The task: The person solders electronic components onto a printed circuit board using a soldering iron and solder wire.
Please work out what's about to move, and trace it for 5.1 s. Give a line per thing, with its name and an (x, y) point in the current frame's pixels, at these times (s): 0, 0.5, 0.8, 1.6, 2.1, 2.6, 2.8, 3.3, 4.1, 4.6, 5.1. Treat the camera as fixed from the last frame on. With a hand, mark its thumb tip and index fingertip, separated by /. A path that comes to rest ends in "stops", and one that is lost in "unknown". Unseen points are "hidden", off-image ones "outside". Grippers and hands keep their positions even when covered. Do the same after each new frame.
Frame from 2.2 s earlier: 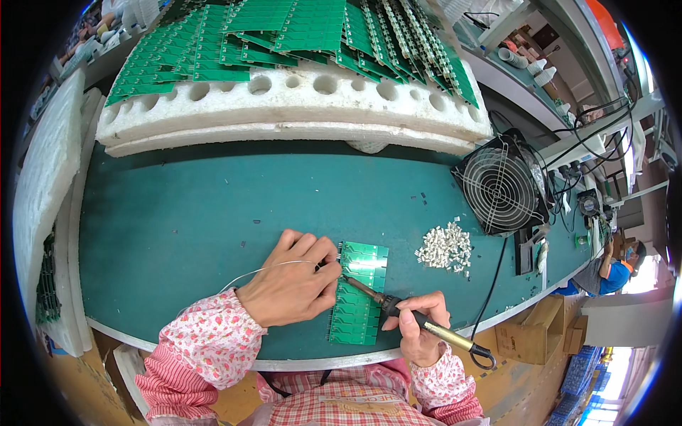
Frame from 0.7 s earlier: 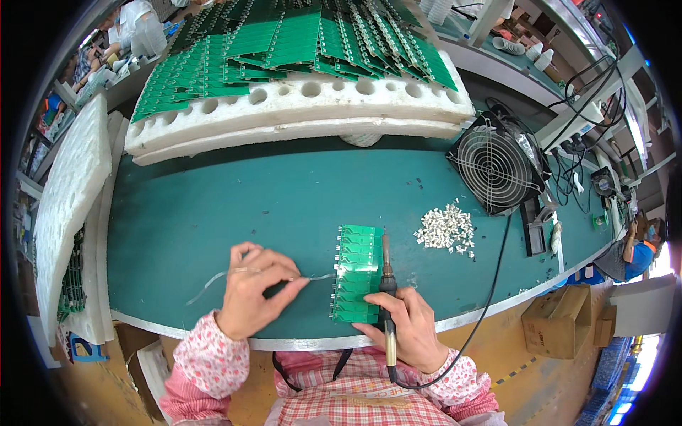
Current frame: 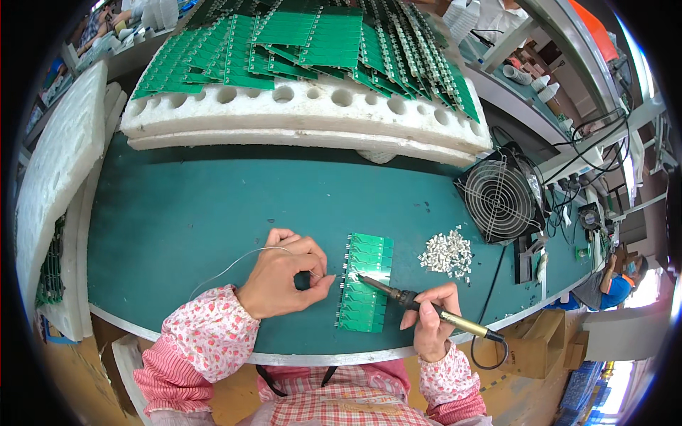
soldering iron: (423, 306) (417, 306) (417, 307) (418, 308) (415, 307) (415, 308) (415, 308) (422, 317) (413, 320) stops
solder wire: (264, 248) (268, 252) (267, 253) (267, 253) (268, 253) (268, 254) (268, 254) (268, 254) (270, 259) stops

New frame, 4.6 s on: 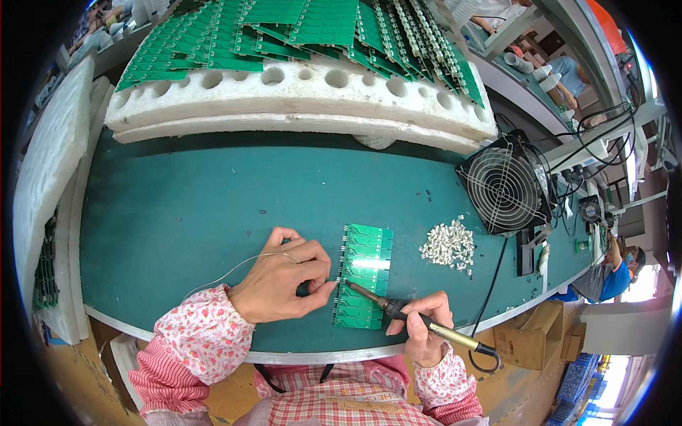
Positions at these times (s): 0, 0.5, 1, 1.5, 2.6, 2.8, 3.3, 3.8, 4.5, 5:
solder wire: (264, 253) (264, 252) (265, 254) (265, 255) (268, 263) (267, 263) (268, 261) (269, 263) (266, 270) (269, 273)
left hand: (324, 289)/(307, 291) (326, 286)/(307, 290) (328, 288)/(310, 290) (329, 286)/(314, 288) (329, 294)/(318, 296) (329, 294)/(319, 295) (329, 292)/(321, 291) (332, 294)/(323, 290) (324, 301)/(322, 299) (326, 304)/(324, 300)
right hand: (405, 312)/(409, 307) (407, 314)/(411, 309) (403, 313)/(408, 308) (402, 313)/(407, 308) (404, 320)/(410, 315) (404, 319)/(410, 315) (407, 317)/(409, 312) (405, 318)/(409, 314) (412, 326)/(412, 320) (407, 326)/(408, 322)

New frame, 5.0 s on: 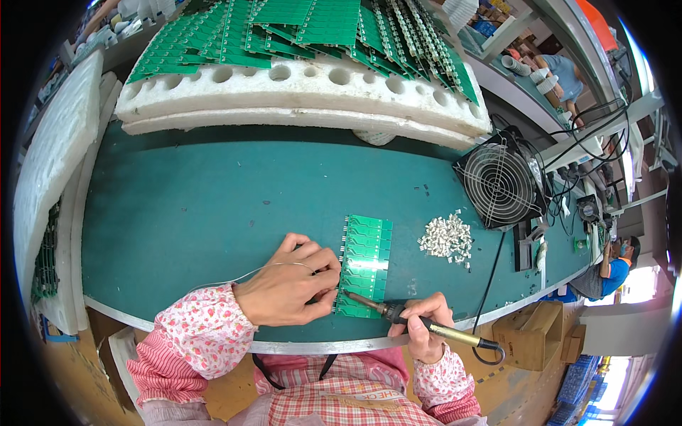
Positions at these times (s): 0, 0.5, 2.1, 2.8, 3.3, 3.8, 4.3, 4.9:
soldering iron: (413, 318) (412, 319) (437, 321) (430, 322) (413, 326) (409, 325) (406, 333) (415, 330)
solder wire: (271, 263) (271, 263) hidden (261, 294) (245, 293) (246, 293) (242, 296) (241, 296)
left hand: (327, 294)/(325, 291) (327, 295)/(323, 291) (329, 297)/(328, 290) (309, 304)/(292, 317) (314, 316)/(294, 329) (317, 316)/(296, 330) (318, 315)/(299, 329) (320, 312)/(303, 324)
right hand: (407, 316)/(408, 313) (404, 317)/(406, 314) (429, 321)/(429, 316) (415, 321)/(418, 310) (410, 320)/(413, 315) (402, 322)/(408, 318) (395, 330)/(404, 326) (408, 327)/(413, 320)

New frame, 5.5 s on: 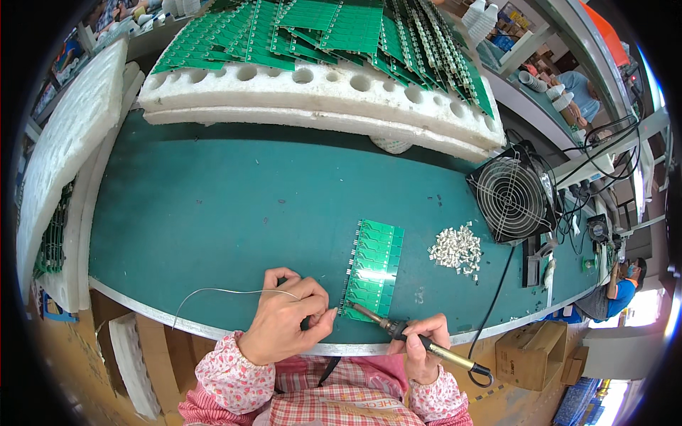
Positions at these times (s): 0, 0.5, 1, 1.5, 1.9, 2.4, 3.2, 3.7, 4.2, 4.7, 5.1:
soldering iron: (415, 338) (412, 338) (421, 344) (415, 345) (415, 347) (414, 347) (415, 346) (416, 347) (417, 349) stops
right hand: (404, 333)/(411, 328) (402, 336)/(411, 329) (415, 340)/(418, 332) (408, 341)/(411, 336) (405, 342)/(409, 338) (405, 345)/(408, 339) (403, 342)/(408, 337) (403, 342)/(408, 339) (409, 346)/(412, 341) (402, 349)/(408, 343) (399, 349)/(408, 343)

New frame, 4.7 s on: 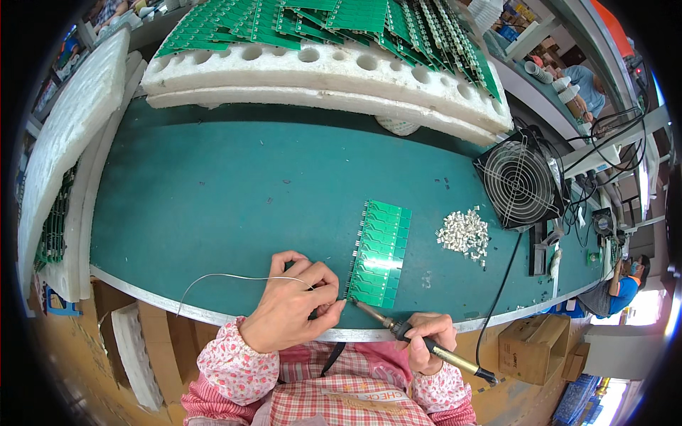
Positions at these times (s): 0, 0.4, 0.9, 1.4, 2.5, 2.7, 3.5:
green circuit board panel: (379, 255) (379, 255) (379, 255) (379, 255) (426, 229) (420, 229) (407, 236)
soldering iron: (419, 338) (419, 338) (428, 335) (427, 333) (471, 268) (469, 270) (472, 274)
solder wire: (255, 279) (255, 278) (254, 273) (254, 272) (311, 284) (300, 271) (292, 207)
left hand: (338, 304)/(319, 310) (338, 305)/(321, 309) (335, 298)/(319, 303) (333, 293)/(318, 297) (373, 282)/(372, 274) (361, 262)/(359, 254) (342, 227)/(345, 220)
right hand: (408, 335)/(414, 328) (405, 334)/(414, 329) (422, 332)/(424, 325) (419, 329)/(422, 323) (443, 247)/(496, 229) (442, 254)/(495, 235) (443, 272)/(471, 257)

